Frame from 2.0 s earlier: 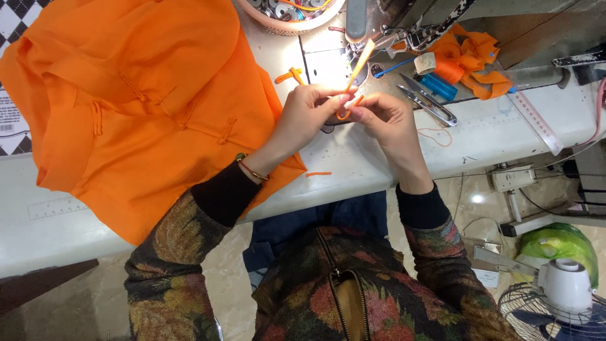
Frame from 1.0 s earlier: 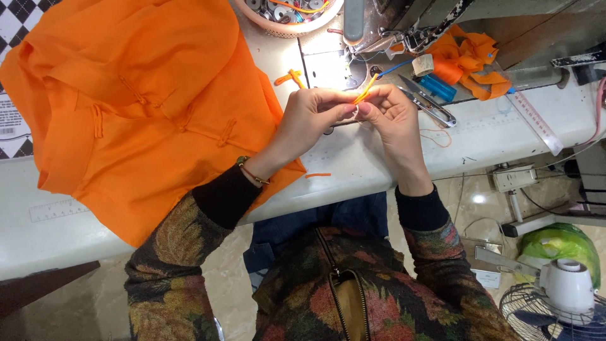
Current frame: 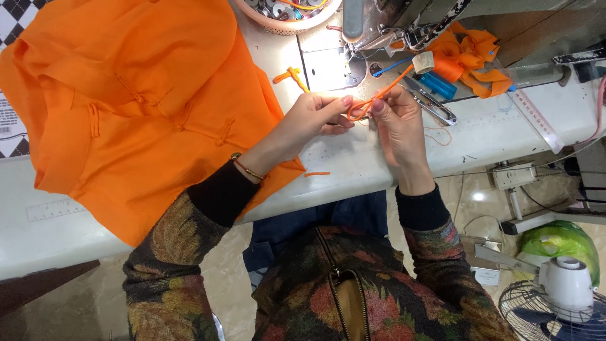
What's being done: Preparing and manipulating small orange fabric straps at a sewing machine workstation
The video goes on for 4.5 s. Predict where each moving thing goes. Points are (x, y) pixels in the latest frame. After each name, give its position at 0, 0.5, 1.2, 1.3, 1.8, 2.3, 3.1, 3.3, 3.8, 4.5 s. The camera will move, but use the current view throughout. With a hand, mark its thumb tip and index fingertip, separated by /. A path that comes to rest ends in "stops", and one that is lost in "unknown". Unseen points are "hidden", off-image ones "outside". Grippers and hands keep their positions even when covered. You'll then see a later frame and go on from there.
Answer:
long orange fabric strap: (367, 103) (363, 102) (361, 102) (360, 104) (365, 100) (366, 112) (356, 98) (347, 103) (328, 121) (334, 117)
short orange fabric strap: (299, 81) (299, 81) (299, 81) (299, 81) (299, 81) (299, 81) (301, 87) (305, 83) (307, 85) (339, 110)
left hand: (354, 99)/(362, 109) (357, 105)/(363, 110) (356, 107)/(358, 109) (357, 107)/(360, 110) (358, 106)/(363, 114) (360, 117)/(364, 122) (270, 77)/(284, 81) (291, 77)/(291, 87) (318, 90)/(310, 92) (332, 116)/(334, 109)
right hand: (371, 99)/(375, 98) (367, 104)/(370, 101) (363, 99)/(369, 98) (365, 98)/(371, 97) (363, 102)/(380, 79) (364, 114)/(363, 97) (370, 102)/(372, 102) (361, 106)/(363, 105) (339, 122)/(338, 121) (343, 116)/(344, 112)

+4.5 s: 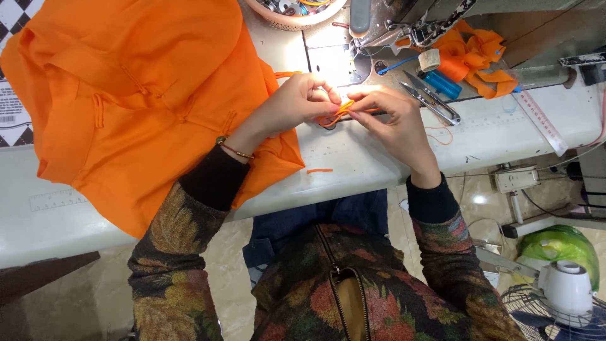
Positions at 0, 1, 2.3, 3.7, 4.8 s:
long orange fabric strap: (339, 114) (340, 110) (349, 102) (345, 89) (338, 96)
short orange fabric strap: (345, 105) (340, 107) (344, 102) (340, 91) (344, 88)
metal thread snips: (432, 99) (432, 99) (421, 87) (355, 89) (392, 80)
left hand: (337, 112)/(339, 106) (338, 102)/(341, 100) (350, 104)/(355, 108) (347, 93)/(351, 100) (347, 89)/(352, 99)
right hand: (348, 112)/(349, 109) (350, 110)/(351, 105) (432, 82)/(432, 81) (357, 90)/(360, 114) (383, 84)/(397, 78)

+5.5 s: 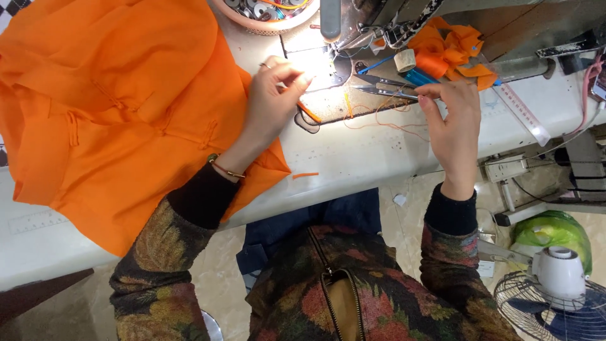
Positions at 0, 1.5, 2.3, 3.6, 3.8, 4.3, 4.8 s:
long orange fabric strap: (307, 110) (303, 111) (340, 95) (332, 91) (332, 89) (339, 95) (341, 96)
blue lighter: (420, 79) (420, 79) (420, 79) (433, 76) (447, 84) (402, 104) (386, 106)
left hand: (310, 77)/(311, 85) (302, 76)/(304, 73) (339, 104)/(345, 97) (330, 93)/(336, 100) (328, 92)/(337, 93) (339, 103)/(342, 105) (340, 102)/(344, 105)
right hand: (423, 96)/(418, 91) (313, 118)/(324, 123) (332, 109)/(328, 117) (419, 79)/(438, 71) (447, 92)/(455, 71) (410, 102)/(373, 110) (354, 109)/(361, 106)

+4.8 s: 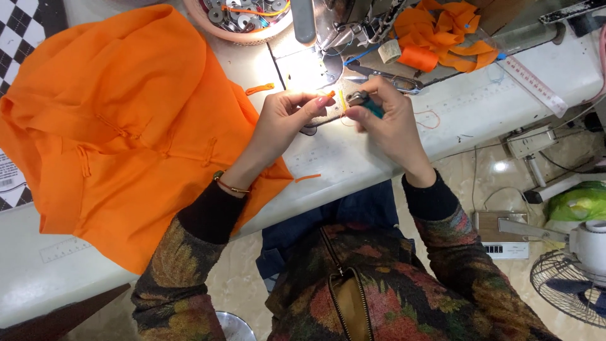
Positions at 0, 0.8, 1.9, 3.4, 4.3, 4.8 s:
blue lighter: (367, 104) (355, 111) (347, 107) (339, 98) (340, 95) (360, 91)
right hand: (344, 108)/(352, 103) (351, 97)/(351, 127) (350, 90)/(342, 121) (343, 79)/(335, 111) (345, 75)/(336, 108) (324, 98)/(332, 99)

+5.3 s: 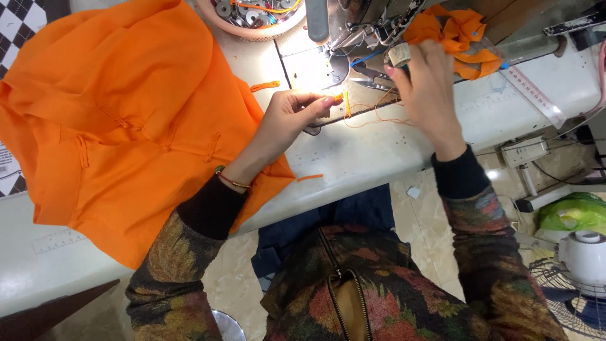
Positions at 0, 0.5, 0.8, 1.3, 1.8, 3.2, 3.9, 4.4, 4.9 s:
long orange fabric strap: (336, 99) (337, 102) (338, 107) (341, 109) (341, 108) (346, 114) (344, 113) stops
blue lighter: (402, 66) (416, 71) stops
left hand: (330, 101)/(339, 101) (334, 108)/(339, 107) (338, 110)/(344, 110) (338, 113)/(342, 113) (340, 115)/(342, 111) (343, 114)/(348, 112) (342, 118)/(350, 114) (338, 114)/(341, 118) (339, 113)/(341, 115)
right hand: (387, 66)/(406, 68) (339, 106)/(341, 97) (341, 102)/(339, 101) (343, 110)/(342, 105) (351, 104)/(350, 98) (347, 112)/(351, 110) (344, 112)/(347, 105) (344, 116)/(347, 112) (344, 112)/(342, 113)

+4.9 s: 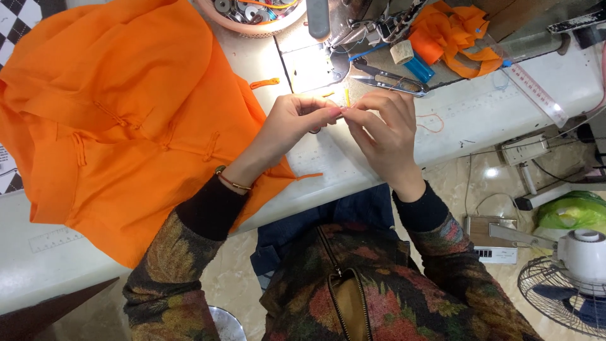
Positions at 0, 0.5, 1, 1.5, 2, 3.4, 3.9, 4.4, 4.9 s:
long orange fabric strap: (341, 111) (337, 114) (336, 116) (339, 115) (340, 116) (332, 107) (325, 111) (328, 112) (327, 117)
small folded orange fabric loop: (265, 82) (265, 82) (265, 82) (265, 82) (265, 82) (265, 82) (312, 93) (326, 106) (325, 111)
left hand: (340, 111)/(341, 112) (340, 113)/(342, 112) (340, 116)/(343, 113) (341, 119)/(347, 115) (342, 122)/(347, 117) (259, 75)/(267, 68) (309, 100)/(307, 97) (323, 107)/(328, 104) (327, 115)/(332, 108)

